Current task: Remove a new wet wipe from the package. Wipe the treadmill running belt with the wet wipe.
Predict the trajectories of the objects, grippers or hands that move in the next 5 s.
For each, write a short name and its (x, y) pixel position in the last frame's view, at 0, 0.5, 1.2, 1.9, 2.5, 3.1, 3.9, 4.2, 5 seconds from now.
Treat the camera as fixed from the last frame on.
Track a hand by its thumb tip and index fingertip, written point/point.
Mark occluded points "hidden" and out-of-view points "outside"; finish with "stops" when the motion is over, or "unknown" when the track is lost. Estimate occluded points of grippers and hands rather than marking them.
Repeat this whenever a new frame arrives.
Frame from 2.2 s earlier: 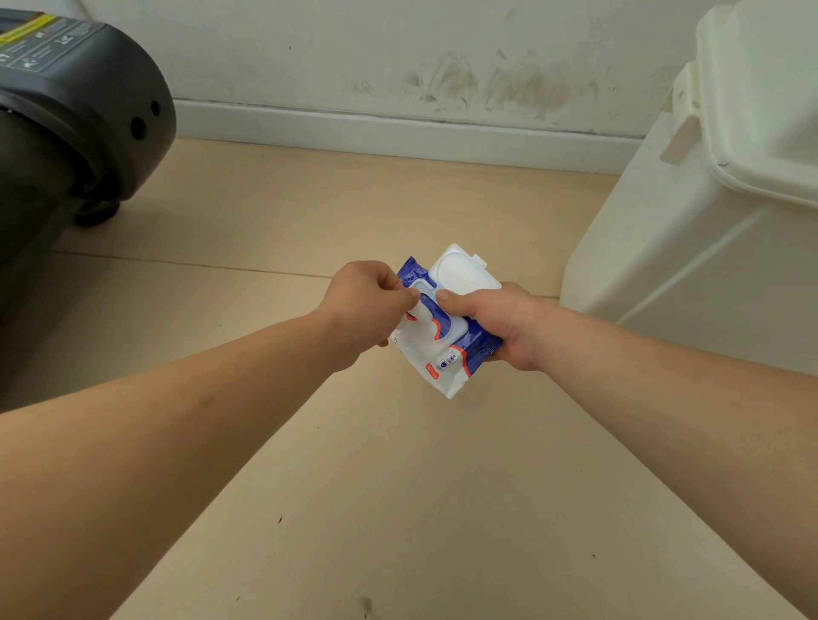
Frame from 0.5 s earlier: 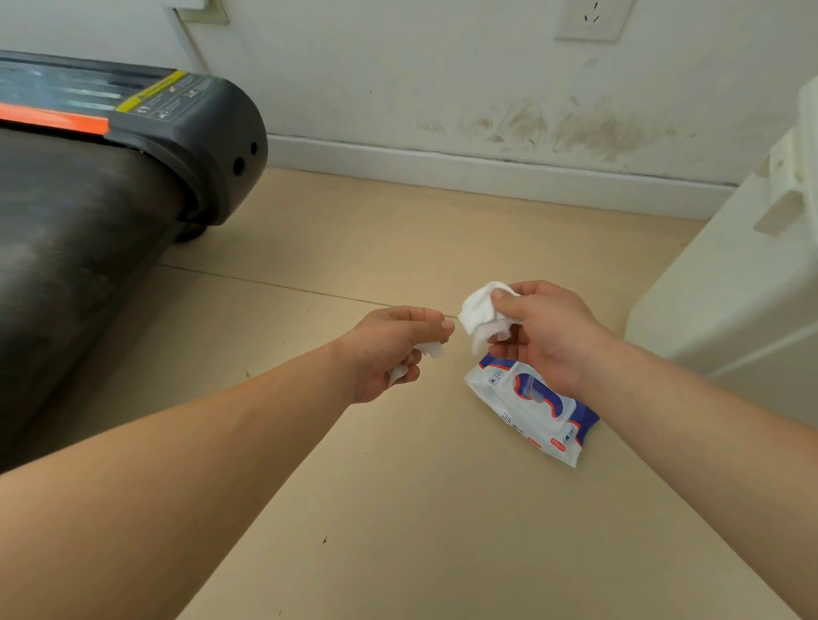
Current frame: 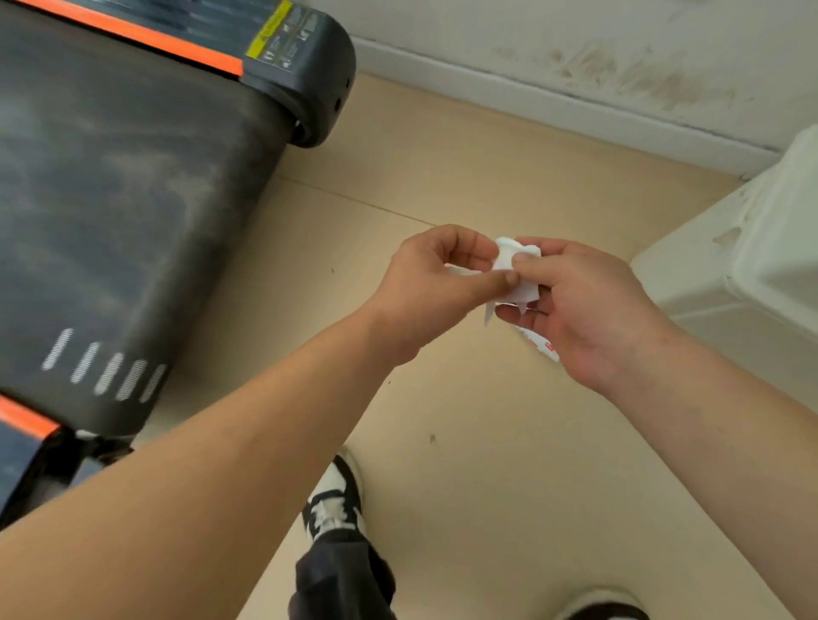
white wet wipe: (460, 270) hidden hidden hidden hidden hidden hidden hidden outside
white wet wipe: (514, 272) hidden hidden hidden hidden hidden hidden outside outside

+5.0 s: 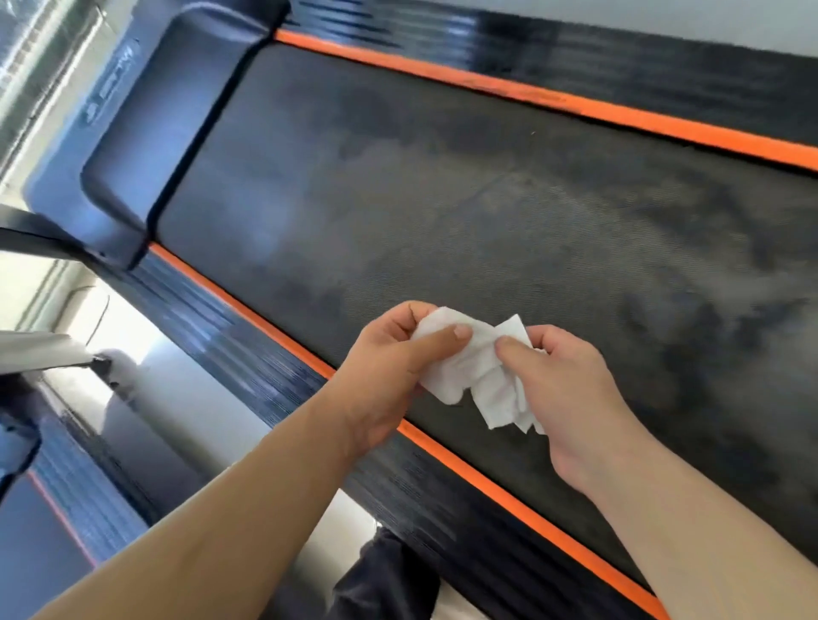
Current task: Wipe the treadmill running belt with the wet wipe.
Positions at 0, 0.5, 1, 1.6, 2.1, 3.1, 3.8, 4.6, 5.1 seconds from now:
white wet wipe: (447, 358) (293, 288) (223, 205) (217, 217) (219, 212) (204, 206) (172, 203) (152, 202) (141, 199)
white wet wipe: (506, 377) (355, 278) (297, 216) (306, 231) (293, 222) (225, 169) (247, 190) (237, 183) (216, 208)
left hand: (473, 338)/(450, 333) (306, 283)/(316, 283) (255, 241)/(267, 221) (267, 244)/(255, 225) (258, 247)/(257, 224) (251, 250)/(260, 218) (209, 233)/(222, 206) (200, 219)/(197, 199) (203, 218)/(204, 196)
right hand: (506, 346)/(495, 347) (356, 255)/(352, 266) (295, 211)/(301, 208) (311, 235)/(311, 217) (293, 216)/(303, 226) (226, 152)/(229, 161) (235, 206)/(246, 189) (226, 196)/(235, 177) (201, 225)/(214, 205)

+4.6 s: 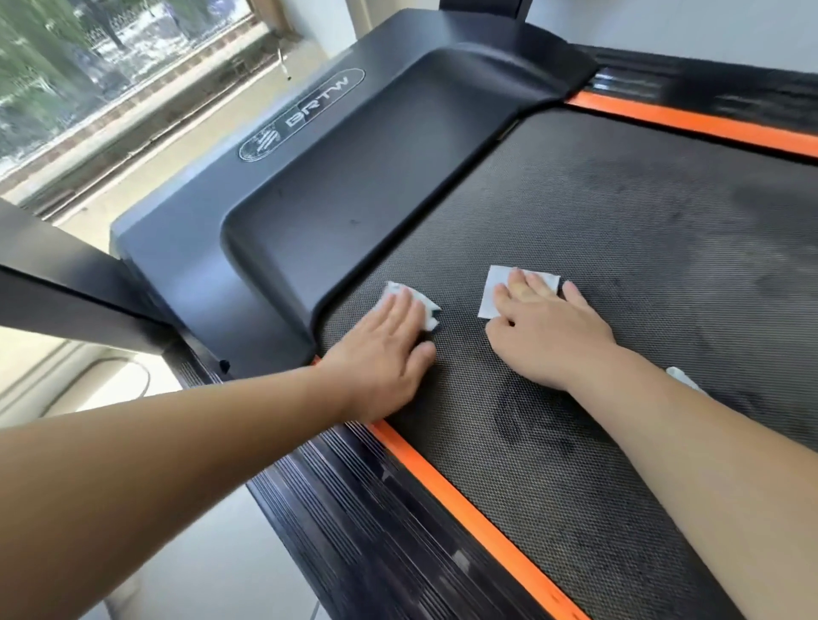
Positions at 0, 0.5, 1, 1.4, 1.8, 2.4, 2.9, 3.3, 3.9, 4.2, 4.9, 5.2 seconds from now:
white wet wipe: (412, 307) (402, 300) (422, 306) (473, 378) (457, 397) (453, 358) (475, 366) (446, 362) stops
white wet wipe: (515, 291) (481, 331) (470, 354) (562, 373) (565, 379) (556, 356) (562, 359) (561, 344) (541, 338) (531, 340) (612, 320) (603, 338)
white wet wipe: hidden hidden hidden hidden hidden hidden hidden hidden hidden hidden (463, 304) (482, 296)
left hand: (430, 341)/(413, 298) (442, 341)/(439, 299) (430, 340)/(446, 319) (463, 446)/(489, 389) (439, 482)/(468, 415) (463, 429)/(477, 363) (467, 412)/(481, 362) (525, 334)/(513, 329) (517, 313)/(512, 320) (531, 316)/(539, 324) (444, 287)/(457, 292) (454, 267)/(483, 306)
right hand: (501, 312)/(498, 279) (458, 361)/(460, 321) (454, 386)/(448, 342) (531, 415)/(534, 359) (547, 419)/(547, 365) (524, 392)/(535, 340) (541, 383)/(539, 362) (578, 301)/(540, 320) (562, 322)/(576, 315) (531, 317)/(526, 320) (632, 295)/(604, 291) (592, 314)/(587, 306)

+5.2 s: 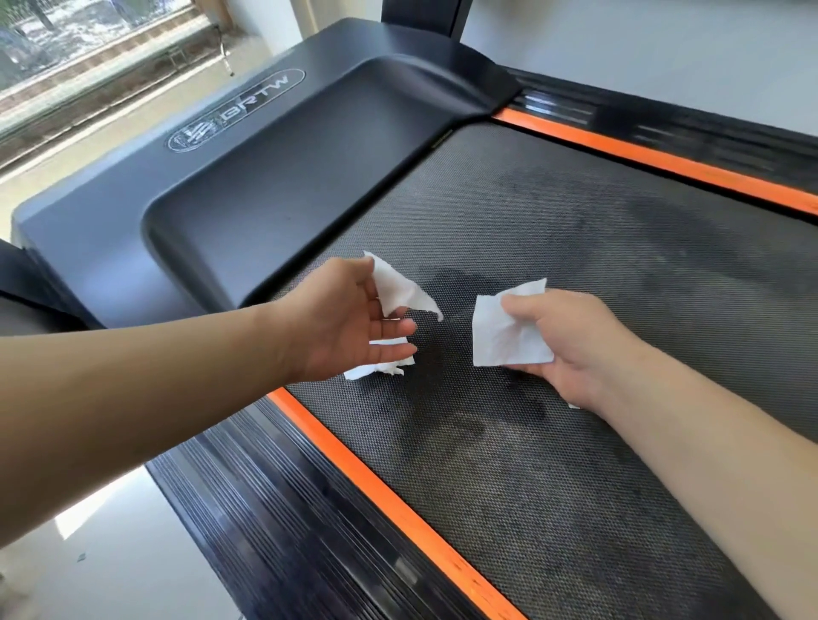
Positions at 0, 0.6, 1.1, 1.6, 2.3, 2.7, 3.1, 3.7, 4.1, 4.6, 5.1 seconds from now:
white wet wipe: (510, 327) (487, 289) (492, 292) (451, 298) (501, 269) (454, 276) (485, 235) (530, 221) (542, 229) (528, 235) (528, 240)
white wet wipe: (401, 288) (386, 231) (378, 255) (364, 242) (413, 255) (382, 218) (412, 200) (443, 199) (462, 201) (454, 201) (454, 201)
left hand: (376, 260)/(401, 296) (386, 261)/(385, 257) (384, 282)/(364, 263) (398, 289)/(387, 251) (416, 290)/(419, 249) (412, 261)/(417, 229) (445, 247)/(446, 214) (452, 237)/(460, 210) (479, 246)/(481, 220) (511, 236)/(513, 234) (523, 272)/(523, 272)
right hand: (500, 305)/(498, 298) (469, 298)/(484, 266) (450, 311)/(470, 282) (424, 335)/(428, 296) (467, 284)/(485, 258) (445, 290)/(446, 252) (450, 267)/(462, 247) (500, 248)/(503, 218) (514, 244)/(521, 215) (571, 262)/(545, 258) (562, 257)/(534, 252)

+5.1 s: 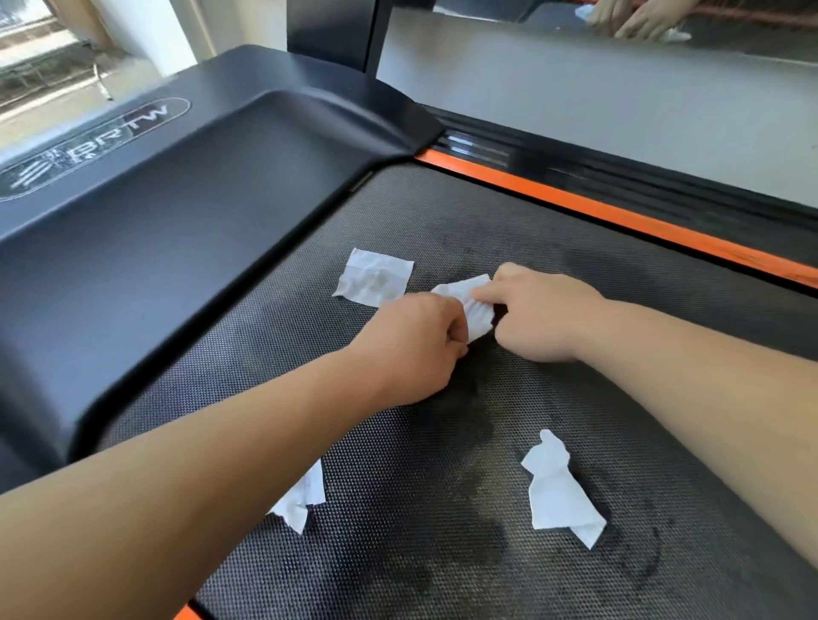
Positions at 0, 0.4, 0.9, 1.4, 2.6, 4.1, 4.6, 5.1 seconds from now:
white wet wipe: (465, 306) (464, 311) (437, 319) (475, 306) (511, 268) (520, 233) (594, 240) (584, 389)
white wet wipe: (374, 277) (374, 277) (374, 277) hidden (387, 245) (440, 208) (443, 216) (528, 407)
left hand: (463, 345)/(463, 345) (438, 339)/(455, 323) (408, 296)/(427, 302) (409, 236)/(424, 240) (425, 296)/(411, 251) (443, 243)/(452, 211) (456, 256)/(453, 223) (505, 425)/(515, 371)
right hand: (505, 325)/(473, 315) (490, 319)/(465, 300) (436, 306)/(464, 324) (529, 347)/(508, 305) (454, 298)/(467, 274) (516, 265)/(505, 257) (569, 258)/(569, 265) (590, 426)/(590, 374)

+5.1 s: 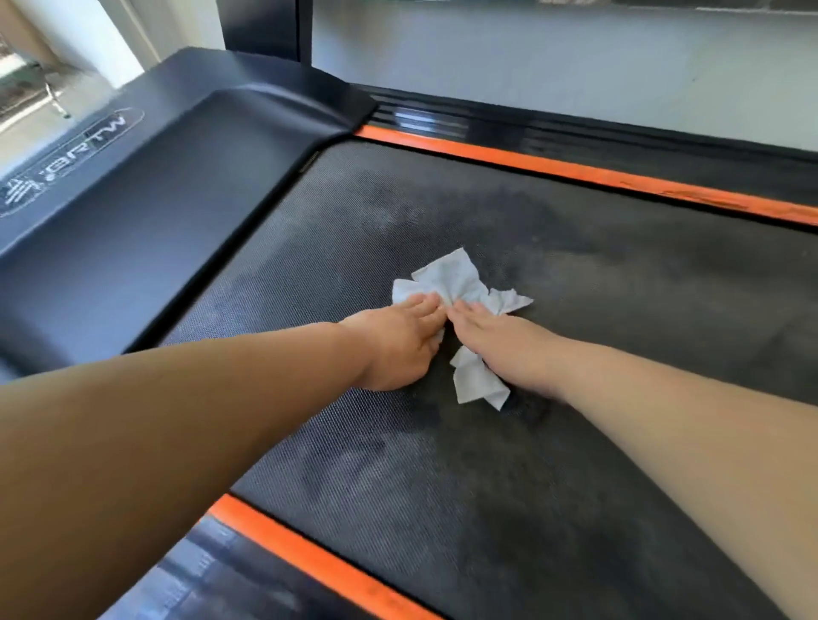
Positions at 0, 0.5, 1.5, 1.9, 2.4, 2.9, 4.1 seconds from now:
white wet wipe: (463, 284) (473, 370) (481, 375) (481, 375) (481, 375) (481, 375) (452, 491)
white wet wipe: (478, 378) (478, 378) (488, 391) (483, 356) (472, 343) (399, 408) (331, 408)
white wet wipe: (412, 294) (399, 340) (357, 484) stops
left hand: (435, 335)/(444, 296) (415, 360)/(416, 346) (454, 422)/(459, 403) (474, 400)/(481, 371) (456, 327)/(461, 328) (402, 409)/(397, 418) (392, 496)/(364, 427)
right hand: (502, 327)/(506, 291) (473, 344)/(474, 389) (506, 425)/(513, 431) (503, 372)/(511, 374) (505, 373)/(475, 350) (497, 445)/(501, 455) (417, 491)/(398, 429)

